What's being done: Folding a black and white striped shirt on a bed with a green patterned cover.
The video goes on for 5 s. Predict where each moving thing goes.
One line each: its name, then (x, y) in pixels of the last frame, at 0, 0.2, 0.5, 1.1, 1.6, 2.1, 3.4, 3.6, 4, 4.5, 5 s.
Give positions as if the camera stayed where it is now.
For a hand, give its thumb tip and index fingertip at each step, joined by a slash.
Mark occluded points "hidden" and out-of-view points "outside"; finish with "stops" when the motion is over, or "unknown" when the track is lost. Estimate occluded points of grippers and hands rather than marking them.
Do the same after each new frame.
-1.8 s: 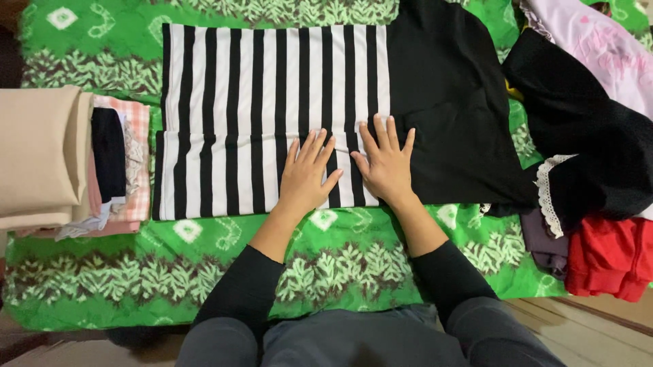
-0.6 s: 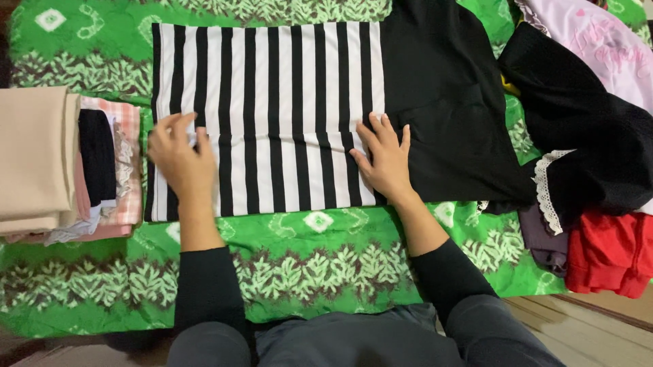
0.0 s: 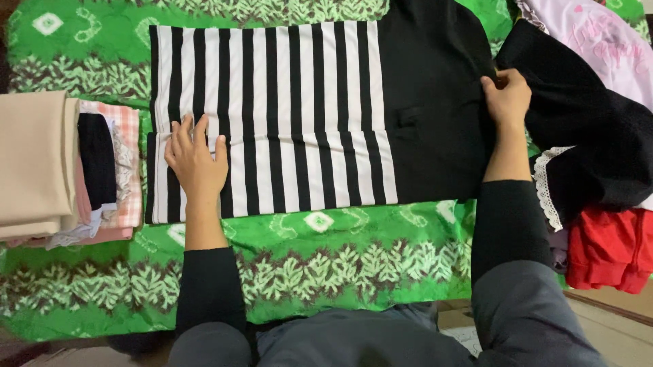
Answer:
left hand: (222, 138)/(205, 119) (223, 138)/(206, 119) (223, 139)/(207, 120) (223, 140)/(206, 121) (221, 140)/(205, 121) (179, 144)/(176, 143) (336, 193)/(329, 155) stops
right hand: (488, 79)/(500, 77) (483, 71)/(495, 65) (497, 67)/(508, 61) (506, 69)/(523, 58) (462, 85)/(478, 66) (461, 115)/(476, 99) (497, 123)/(506, 114) (501, 157)/(509, 160) (529, 175)/(533, 187) (531, 184)/(539, 192) (526, 193)/(542, 190)

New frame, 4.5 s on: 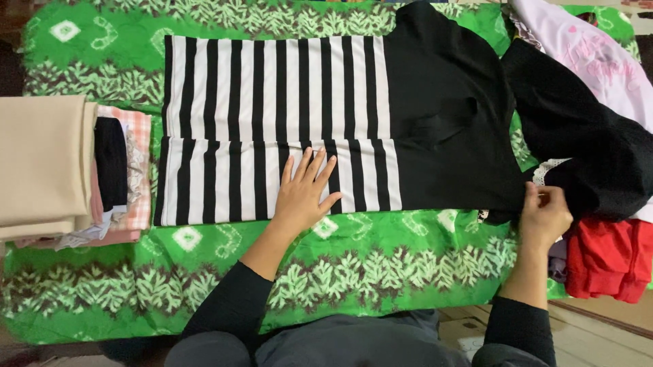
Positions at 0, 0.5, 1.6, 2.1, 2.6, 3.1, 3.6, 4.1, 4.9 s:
left hand: (340, 195)/(334, 158) (340, 195)/(334, 158) (220, 184)/(184, 156) (310, 187)/(292, 152) (340, 195)/(320, 154) (340, 197)/(321, 157) (296, 198)/(285, 157) (277, 174)/(263, 140) (345, 188)/(327, 148)
right hand: (530, 187)/(538, 195) (525, 196)/(541, 192) (427, 152)/(450, 123) (348, 185)/(359, 144) (372, 193)/(381, 154) (400, 171)/(410, 135) (336, 189)/(333, 159) (335, 187)/(332, 158) (428, 178)/(451, 143)

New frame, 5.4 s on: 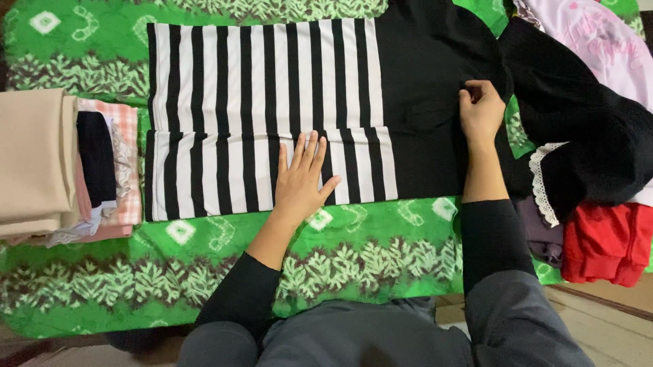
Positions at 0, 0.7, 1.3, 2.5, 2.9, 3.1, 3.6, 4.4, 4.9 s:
left hand: (340, 177)/(322, 138) (339, 177)/(322, 139) (339, 177)/(322, 138) (340, 180)/(323, 141) (340, 179)/(323, 141) (340, 179)/(323, 142) (340, 180)/(323, 141) (425, 149)/(437, 136) (410, 150)/(419, 127)
right hand: (463, 88)/(473, 82) (440, 127)/(446, 113) (456, 162)/(456, 150) (418, 138)/(425, 122) (426, 138)/(425, 117) (425, 148)/(426, 133) (427, 141)/(431, 127) (457, 157)/(457, 139) (503, 120)/(505, 115)

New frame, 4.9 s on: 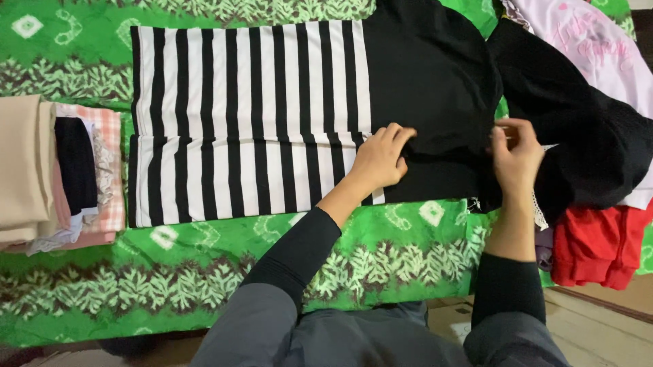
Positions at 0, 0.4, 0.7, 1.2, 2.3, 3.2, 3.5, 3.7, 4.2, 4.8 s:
black and white striped shirt: (325, 115) (326, 114) (328, 116) (327, 112) (322, 113) (327, 107) (324, 105) (320, 136) (319, 149) (317, 148)
left hand: (401, 157)/(411, 134) (396, 147)/(403, 126) (393, 136)/(395, 129) (399, 143)/(396, 139) (326, 156)/(330, 124) (162, 38)/outside (157, 37)/(149, 21) (154, 110)/(146, 97) (164, 149)/(157, 139) (162, 145)/(156, 137)
right hand: (496, 127)/(498, 123) (473, 126)/(481, 122) (496, 119)/(505, 117) (493, 126)/(502, 124) (416, 134)/(440, 109) (453, 7)/outside (471, 2)/outside (489, 113)/(490, 101) (435, 132)/(445, 128) (468, 119)/(468, 124)

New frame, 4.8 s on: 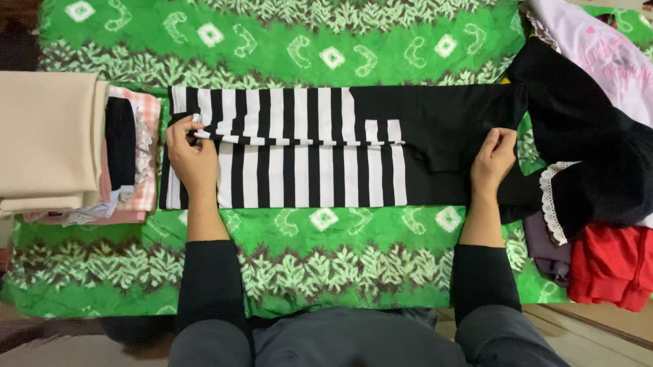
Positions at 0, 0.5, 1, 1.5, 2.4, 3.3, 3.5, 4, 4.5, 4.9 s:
left hand: (203, 136)/(199, 127) (199, 137)/(196, 128) (183, 130)/(177, 124) (189, 136)/(168, 104) (194, 130)/(171, 107) (173, 140)/(166, 101) (182, 136)/(179, 108) (173, 132)/(166, 110) (242, 110)/(231, 83) (239, 111)/(199, 87)
right hand: (493, 129)/(493, 134) (500, 145)/(497, 137) (567, 165)/(546, 158) (536, 101)/(538, 91) (527, 93)/(537, 86) (458, 114)/(483, 96) (458, 114)/(482, 96) (389, 142)/(388, 136) (373, 118)/(382, 91) (365, 124)/(378, 89)

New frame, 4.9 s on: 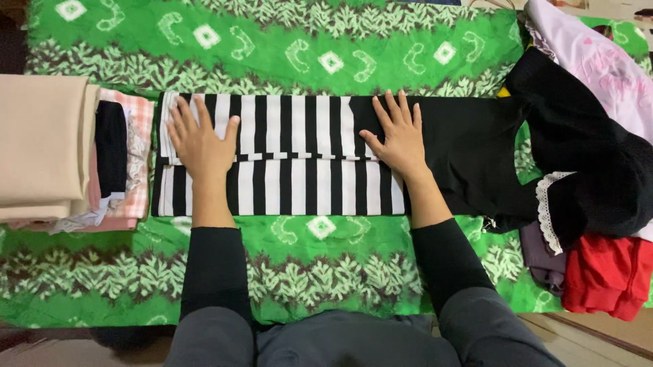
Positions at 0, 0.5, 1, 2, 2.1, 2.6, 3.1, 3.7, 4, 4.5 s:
left hand: (236, 118)/(195, 94) (189, 97)/(185, 86) (282, 114)/(265, 80) (336, 162)/(326, 125) (331, 156)/(328, 130) (328, 155)/(330, 144) (328, 149)/(327, 143) (302, 149)/(313, 142) (317, 156)/(317, 148) (238, 149)/(243, 143)
right hand: (362, 132)/(375, 98) (363, 131)/(376, 98) (363, 131)/(375, 99) (365, 132)/(378, 99) (364, 132)/(377, 99) (367, 131)/(378, 100) (362, 156)/(357, 146) (361, 155)/(363, 147) (355, 160)/(366, 153) (355, 154)/(362, 151)

